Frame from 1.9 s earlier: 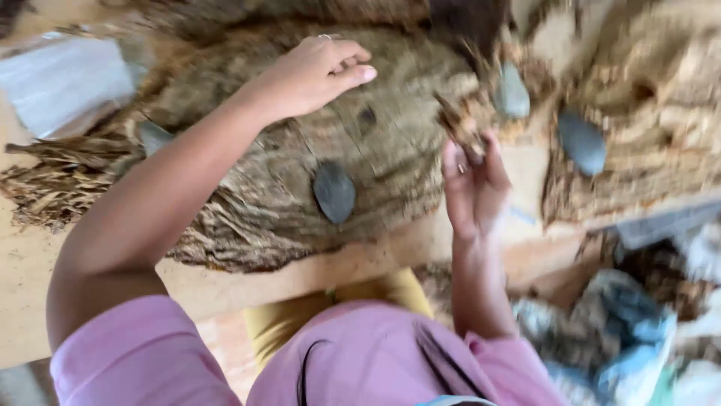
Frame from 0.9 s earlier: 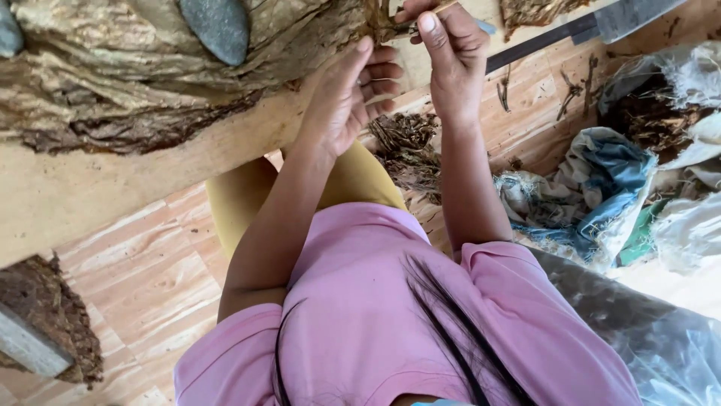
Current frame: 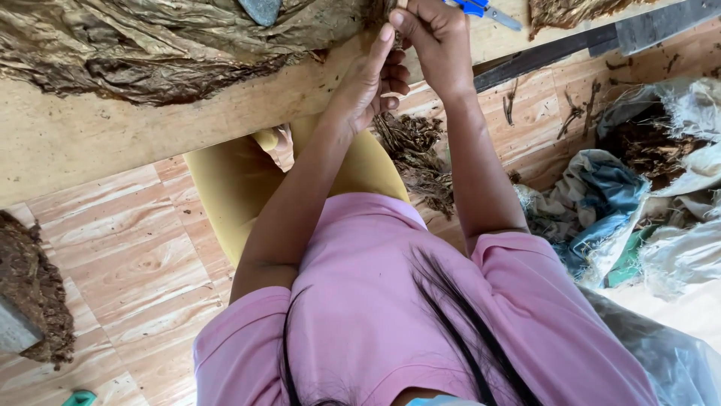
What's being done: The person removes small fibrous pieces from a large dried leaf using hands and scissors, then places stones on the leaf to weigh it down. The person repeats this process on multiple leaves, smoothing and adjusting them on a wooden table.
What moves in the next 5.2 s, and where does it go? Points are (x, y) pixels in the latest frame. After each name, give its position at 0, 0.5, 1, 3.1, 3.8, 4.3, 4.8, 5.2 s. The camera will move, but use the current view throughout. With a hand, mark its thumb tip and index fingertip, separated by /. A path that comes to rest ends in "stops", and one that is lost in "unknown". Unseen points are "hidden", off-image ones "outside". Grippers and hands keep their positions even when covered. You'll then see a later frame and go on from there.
large dried tobacco leaf: (381, 14) (389, 9) outside (419, 27) (436, 32) (449, 18) (421, 8) outside
blue-handled scissors: (478, 8) (478, 8) (478, 8) (478, 8) (478, 8) (478, 8) outside outside
thin leaf stem: hidden (411, 1) (510, 1) hidden hidden hidden hidden hidden
left hand: (387, 26)/(404, 59) (399, 31)/(408, 59) (408, 30)/(407, 34) (403, 53)/(420, 23) (436, 77)/(449, 60) (465, 61)/(460, 40) (426, 52)/(418, 52) (403, 52)/(386, 57)
right hand: (391, 12)/(410, 41) (402, 17)/(405, 39) (413, 34)/(406, 21) (619, 16)/(614, 45) (456, 85)/(503, 36) (459, 72)/(466, 68) (512, 11)/outside (456, 26)/outside

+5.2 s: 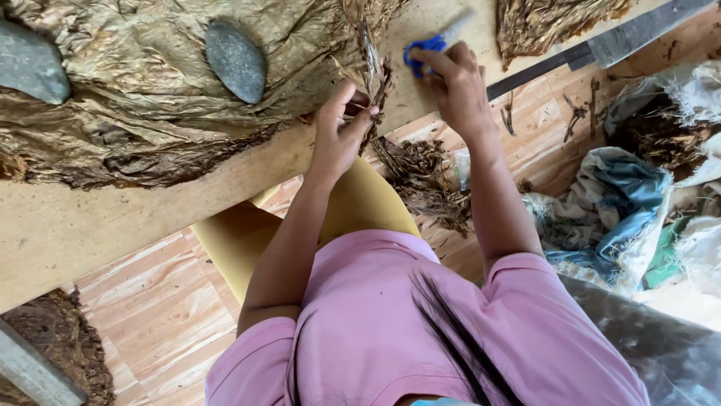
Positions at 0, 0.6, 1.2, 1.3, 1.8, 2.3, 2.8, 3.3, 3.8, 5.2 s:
large dried tobacco leaf: (370, 56) (390, 70) (392, 67) (392, 69) (387, 71) (379, 69) (388, 58) (388, 58) (388, 58) outside
blue-handled scissors: (434, 47) (437, 75) (473, 124) (462, 138) (420, 133) (413, 133) (404, 134) (470, 43) (438, 38) (437, 38)
left hand: (377, 107)/(363, 115) (388, 116)/(383, 98) (387, 115)/(373, 98) (385, 115)/(371, 98) (373, 123)/(356, 104) (371, 125)/(351, 108) (372, 132)/(356, 102) (452, 169)/(450, 166) (455, 164)/(463, 154) (136, 40)/(101, 8)
right hand: (427, 71)/(420, 50) (456, 85)/(458, 66) (470, 136)/(479, 129) (460, 156)/(460, 139) (434, 162)/(441, 143) (428, 153)/(439, 148) (417, 155)/(438, 151) (467, 69)/(490, 63) (446, 66)/(447, 53) outside

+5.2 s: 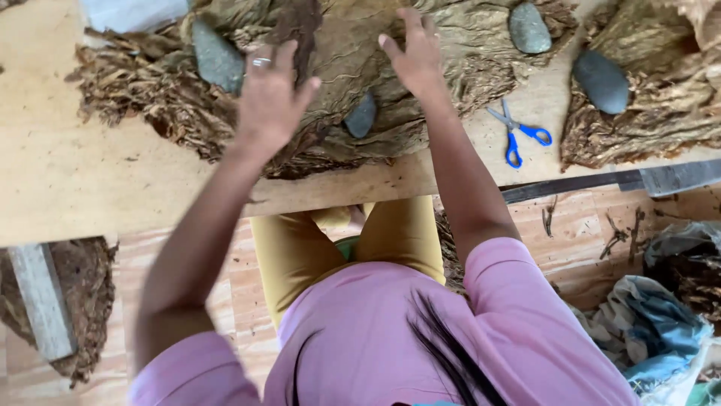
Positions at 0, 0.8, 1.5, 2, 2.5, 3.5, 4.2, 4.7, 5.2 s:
large dried tobacco leaf: (344, 56) (296, 79) (335, 84) (323, 70) (299, 62) (359, 80) (420, 100) (433, 118) (426, 116)
left hand: (317, 75)/(300, 49) (162, 17)/(159, 12) (347, 28)/(340, 1) outside outside outside outside outside unknown
right hand: (379, 41)/(388, 13) (384, 33)/(390, 37) (362, 106)/(366, 77) (363, 152)/(368, 119) (348, 182)/(344, 154) (468, 36)/(477, 21) (479, 73)/(479, 54) (521, 69)/(517, 29) (563, 37)/(562, 44)

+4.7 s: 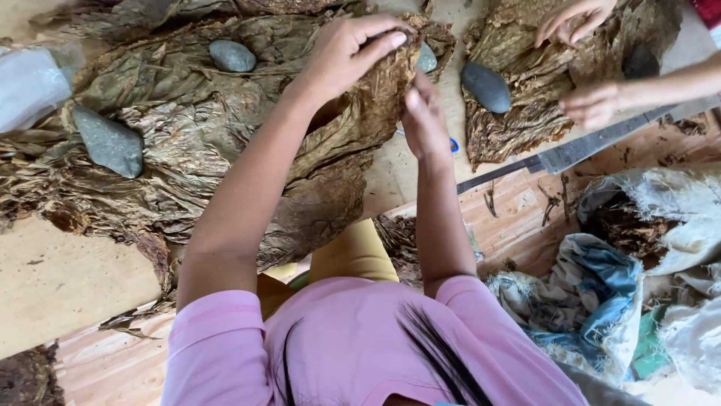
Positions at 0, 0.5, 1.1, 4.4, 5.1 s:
large dried tobacco leaf: (338, 152) (334, 150) (328, 164) (265, 118) (264, 106)
right hand: (397, 99)/(390, 61) (429, 62)/(430, 68) (444, 32)/(445, 35) (325, 166)/(311, 134) (272, 128)/(266, 82)

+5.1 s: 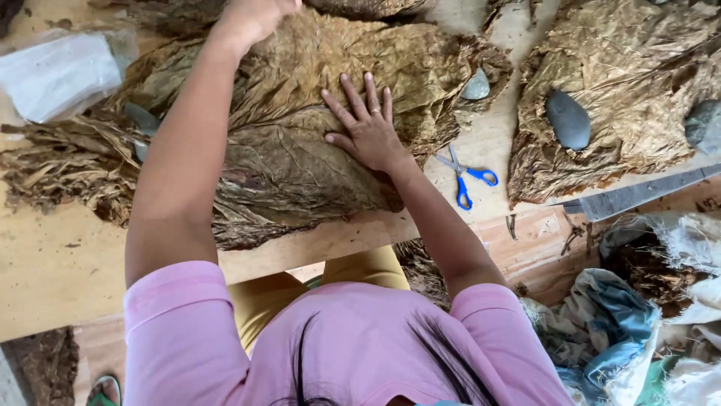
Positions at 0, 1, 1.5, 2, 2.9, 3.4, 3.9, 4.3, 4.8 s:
large dried tobacco leaf: (321, 118) (338, 134) (310, 126) (303, 129) (307, 129) (284, 140) (271, 151) (266, 156) (266, 155)
left hand: (310, 19)/(301, 1) (336, 121)/(352, 111) unknown
right hand: (323, 137)/(324, 91) (341, 136)/(338, 120) (322, 135)/(321, 90) (314, 153)/(310, 96) (206, 119)/(188, 84) (171, 104)/(181, 106) (153, 101)/(168, 109) (142, 110)/(158, 114) (136, 147)/(148, 129)

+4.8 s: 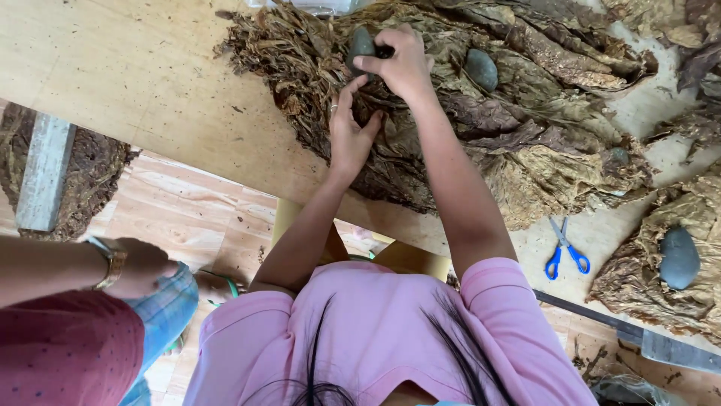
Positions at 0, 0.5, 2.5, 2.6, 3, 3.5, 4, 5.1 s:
large dried tobacco leaf: (479, 130) (500, 136) (447, 130) (447, 130) (461, 136) (472, 135) (470, 124) (453, 130)
left hand: (378, 112)/(364, 78) (385, 91)/(365, 36) (322, 44)/(325, 16) (352, 28)/(368, 5) (377, 13)/(383, 14) (388, 9)/(395, 6) outside (379, 52)/(410, 43)

